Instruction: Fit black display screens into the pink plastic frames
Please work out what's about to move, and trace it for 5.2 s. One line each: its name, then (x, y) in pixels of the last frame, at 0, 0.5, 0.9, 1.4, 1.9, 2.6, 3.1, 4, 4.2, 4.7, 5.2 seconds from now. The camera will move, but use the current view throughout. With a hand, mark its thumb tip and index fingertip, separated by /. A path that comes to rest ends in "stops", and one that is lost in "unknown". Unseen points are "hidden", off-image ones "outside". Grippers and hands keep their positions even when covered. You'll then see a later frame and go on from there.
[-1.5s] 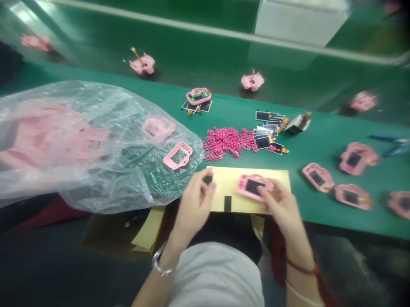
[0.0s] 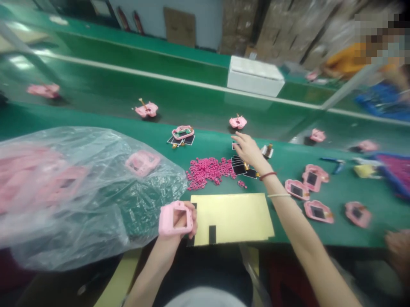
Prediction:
pink plastic frame: (176, 219) (167, 218) (180, 215) (175, 217) (201, 221) (203, 230) (204, 224) (194, 227) (189, 222) (201, 215) (204, 221)
black display screen: hidden hidden (243, 182) (242, 184) (226, 213) (205, 231) (209, 224) (199, 228) (193, 222) (203, 215) (207, 220)
small magenta button piece: hidden hidden hidden hidden hidden hidden hidden hidden hidden (229, 203) (195, 223)
left hand: (191, 207)/(191, 210) (186, 210)/(183, 208) (194, 210)/(194, 207) (190, 206)/(189, 205) (194, 208)/(202, 210) (199, 211)/(207, 213) (204, 210)/(202, 211) (187, 220)/(189, 219) (183, 213)/(182, 213) (187, 210)/(197, 207) (190, 224)/(200, 212)
right hand: (235, 144)/(233, 139) (249, 160)/(245, 154) (251, 193)/(244, 187) (245, 192)/(243, 181) (233, 210)/(227, 203) (216, 230)/(203, 222) (217, 217)/(216, 202) (216, 218)/(215, 209) (222, 218)/(219, 209) (231, 202)/(229, 203) (200, 225)/(203, 217)

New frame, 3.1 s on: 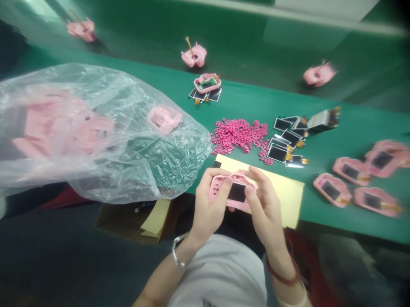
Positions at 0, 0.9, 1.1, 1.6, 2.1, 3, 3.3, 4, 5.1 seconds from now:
pink plastic frame: (233, 192) (221, 193) (215, 186) (228, 182) (233, 188) (218, 170) (223, 174) (227, 181) (230, 182)
black display screen: (238, 193) (225, 194) (219, 187) (230, 181) (235, 188) (220, 170) (225, 175) (229, 181) (234, 183)
small magenta button piece: hidden hidden hidden (261, 174) (221, 188) (204, 170) (209, 172) (212, 177) (220, 187)
black foam strip: (234, 200) (234, 200) (234, 200) (234, 200) (234, 200) (234, 200) (227, 199) (226, 202) (229, 176)
left hand: (233, 178)/(230, 178) (214, 184)/(215, 184) (209, 176)/(207, 176) (213, 174)/(223, 173) (217, 189)/(227, 179) (213, 168)/(211, 157) (217, 173)/(216, 160) (217, 179)/(221, 163) (228, 196)/(229, 168)
right hand: (247, 187)/(246, 171) (244, 187)/(242, 177) (248, 187)/(245, 177) (264, 173)/(260, 174) (227, 191)/(230, 184) (232, 199)/(231, 194) (232, 198)/(229, 190) (233, 197)/(231, 195) (228, 194)/(222, 182)

